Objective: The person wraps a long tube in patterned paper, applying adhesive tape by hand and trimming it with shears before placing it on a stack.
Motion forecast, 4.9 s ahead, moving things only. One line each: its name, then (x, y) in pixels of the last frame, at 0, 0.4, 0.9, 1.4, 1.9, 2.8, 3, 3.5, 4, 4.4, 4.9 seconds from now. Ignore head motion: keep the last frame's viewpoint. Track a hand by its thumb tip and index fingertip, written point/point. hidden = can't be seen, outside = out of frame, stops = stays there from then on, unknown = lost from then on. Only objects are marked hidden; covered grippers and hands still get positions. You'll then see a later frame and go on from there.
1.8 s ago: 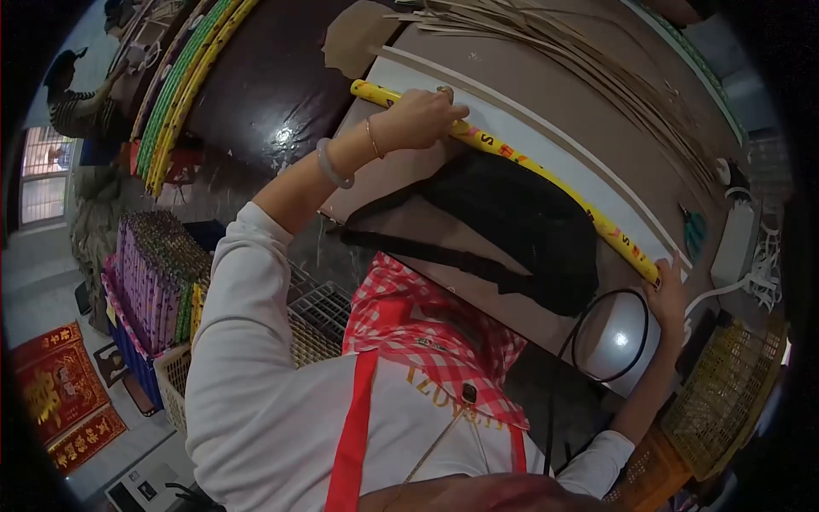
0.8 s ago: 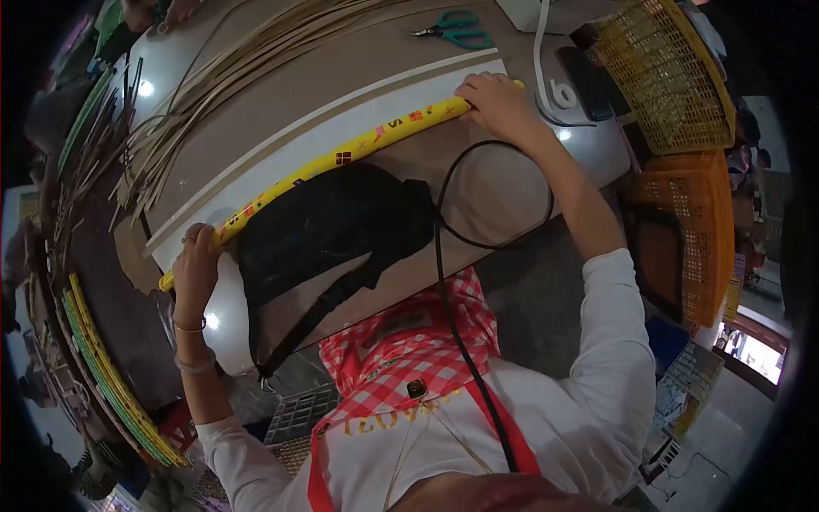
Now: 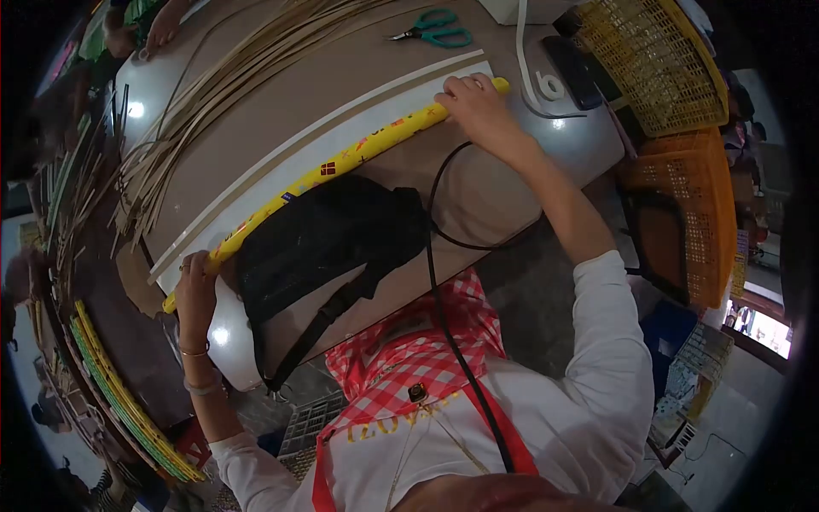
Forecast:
yellow patterned paper tube: (320, 173) (318, 172) (320, 174) (286, 195) (268, 211) (315, 174) (314, 171) (318, 191) (323, 181) (326, 171) (333, 177)
left hand: (213, 271)/(205, 254) (208, 268)/(202, 253) (206, 271)/(202, 258) (212, 271)/(195, 251) (213, 270)/(203, 257) (213, 262)/(196, 239) (210, 260)/(198, 241) (207, 272)/(206, 255) stops
right hand: (450, 114)/(445, 104) (451, 110)/(433, 98) (447, 123)/(435, 104) (447, 110)/(435, 96) (447, 119)/(430, 101) (438, 124)/(429, 100) (438, 112)/(427, 90) (442, 136)/(434, 122) (394, 151)/(380, 121) (500, 125)/(506, 95) (494, 104)/(516, 83)

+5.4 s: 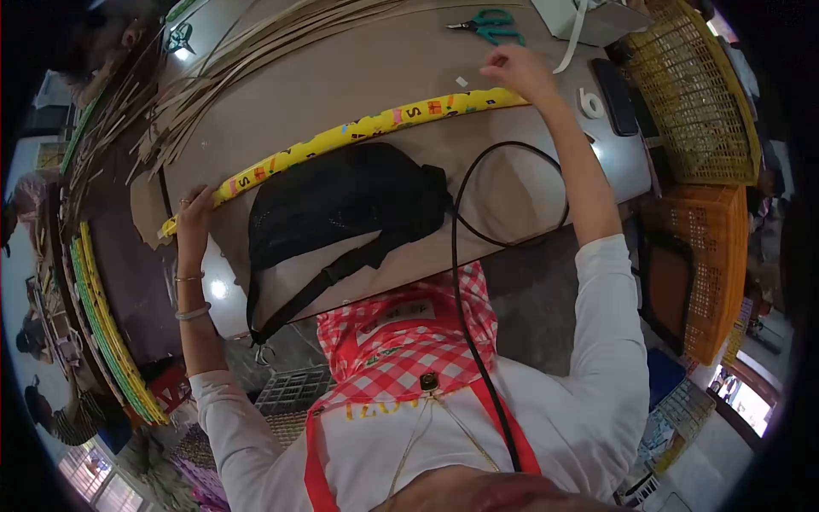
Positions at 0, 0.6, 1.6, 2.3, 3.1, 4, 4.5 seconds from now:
yellow patterned paper tube: (335, 137) (324, 141) (275, 169) (242, 197) (260, 188) (213, 242) (234, 207)
teal-handled shears: (488, 26) (488, 26) (488, 26) (488, 26) (492, 29) (200, 298) (193, 292)
left hand: (209, 198)/(213, 183) (209, 194)/(214, 181) (211, 193)/(210, 190) (212, 213)/(203, 201) (229, 216)/(219, 202) (193, 299)/(194, 284) (163, 256)/(173, 251)
right hand: (486, 72)/(496, 66) (461, 78)/(469, 76) (309, 150)/(269, 152) (510, 44)/(488, 25) (509, 51)/(503, 25) (191, 301)/(204, 283) (174, 302)/(198, 280)

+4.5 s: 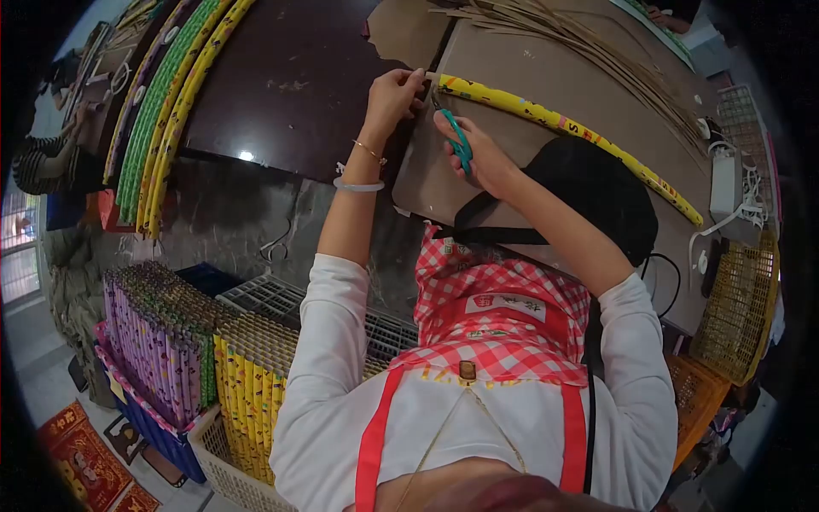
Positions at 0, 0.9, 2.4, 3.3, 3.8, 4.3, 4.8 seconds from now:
yellow patterned paper tube: (582, 132) (584, 133) (575, 128) (598, 137) (604, 142) (601, 136) (588, 133)
teal-handled shears: (453, 132) (444, 121) (524, 56) (542, 65) stops
left hand: (422, 70)/(421, 79) (426, 74)/(426, 85) (340, 189)/(326, 189) (433, 77)/(421, 69) (448, 74)/(427, 69) (439, 70)/(421, 67) (445, 67)/(425, 63)
right hand: (440, 117)/(439, 128) (432, 109)/(435, 115) (530, 73)/(524, 50) (500, 108)/(486, 65) (480, 90)/(481, 79) (498, 88)/(497, 79) (584, 141)/(571, 109)

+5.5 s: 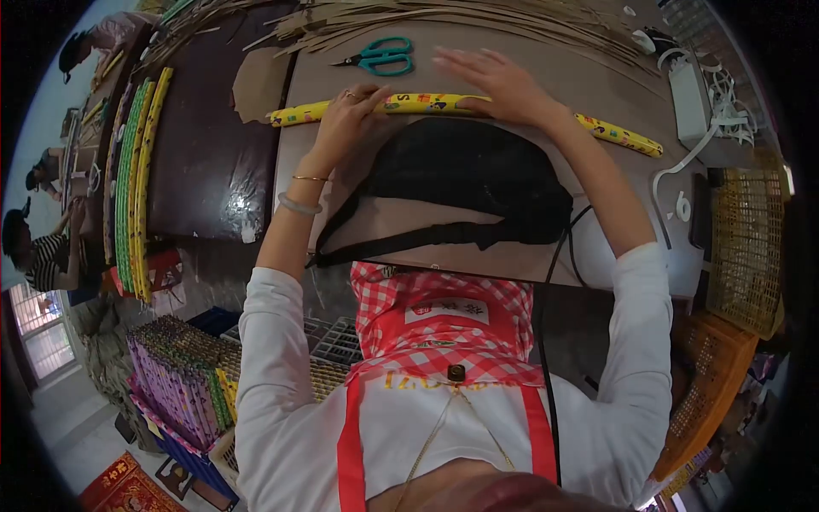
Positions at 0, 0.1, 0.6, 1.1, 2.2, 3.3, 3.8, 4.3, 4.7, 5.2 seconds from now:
yellow patterned paper tube: (463, 105) (476, 109) (497, 108) (433, 94) (141, 200) (144, 185) stops
yellow patterned paper tube: hidden hidden hidden hidden hidden (291, 446) (282, 413) (274, 374) (287, 292) (485, 105)
left hand: (380, 116)/(390, 90) (378, 114)/(386, 87) (378, 115)/(385, 91) (330, 113)/(329, 89) (146, 231)/(141, 233) (290, 440)/(299, 435) (283, 400)/(283, 388) (292, 334)/(293, 305) (476, 258)/(470, 203) (459, 125)/(465, 106)
right hand: (463, 103)/(441, 65) (420, 110)/(388, 82) (551, 146)/(527, 126) (536, 120)/(524, 86) (617, 114)/(623, 97) (373, 108)/(341, 74) (337, 221)/(288, 191) (301, 324)/(247, 323) (520, 192)/(523, 200) (626, 150)/(637, 134)

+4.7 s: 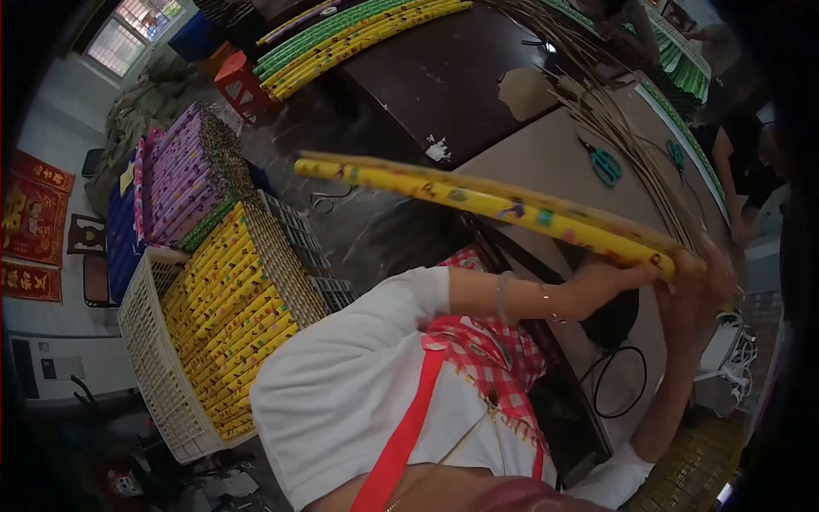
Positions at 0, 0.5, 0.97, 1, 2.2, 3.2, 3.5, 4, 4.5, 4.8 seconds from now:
yellow patterned paper tube: (493, 205) (632, 238) (628, 246) (628, 246) (632, 267) (609, 225) (594, 205) stops
white tape roll: (668, 403) (668, 403) (668, 403) (668, 403) (668, 403) (604, 176) (591, 177) stops
left hand: (649, 272)/(652, 254) (628, 233)/(637, 228) (580, 174)/(590, 173) (579, 175)/(590, 174) (569, 183)/(585, 182) (567, 189)/(584, 178) (575, 165)/(581, 159) (579, 151)/(571, 150) (539, 123)/(532, 122) (535, 121)/(527, 120)
right hand: (671, 265)/(686, 258) (668, 334)/(682, 328) (660, 328)/(674, 325) (659, 329)/(673, 325) (668, 351)/(675, 348) (616, 176)/(599, 175) (599, 179)/(591, 182) (593, 175)/(585, 177) (587, 171)/(580, 180) (590, 172)/(583, 185)

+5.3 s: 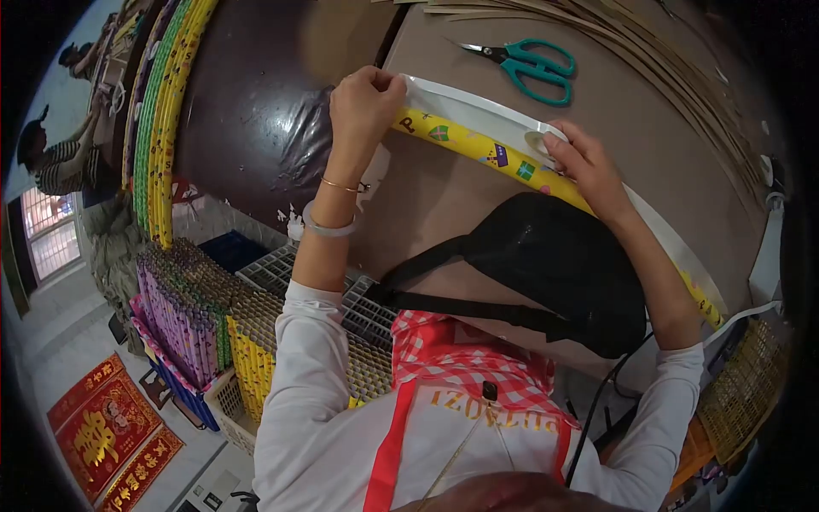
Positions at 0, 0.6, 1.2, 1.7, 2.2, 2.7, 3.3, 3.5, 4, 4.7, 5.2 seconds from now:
white tape roll: (545, 141) (548, 136) (550, 133) (550, 131) (614, 169) (648, 214) (638, 202) (637, 201) (633, 197) (633, 199) (639, 208)
left hand: (399, 80)/(388, 85) (400, 79)/(389, 87) (402, 82)/(393, 89) (400, 81)/(389, 84) (401, 82)/(389, 85) (403, 80)/(387, 85) (401, 79)/(386, 85) (401, 79)/(385, 84) (401, 83)/(370, 86) (545, 112)/(540, 101) (601, 174)/(597, 159)
right hand: (547, 140)/(538, 143) (549, 140)/(544, 139) (552, 140)/(548, 134) (552, 140)/(548, 138) (598, 161)/(607, 172) (641, 205)/(645, 209) (630, 194)/(646, 201) (629, 195)/(643, 202) (624, 191)/(640, 195) (625, 193)/(639, 196) (627, 208)/(645, 205)

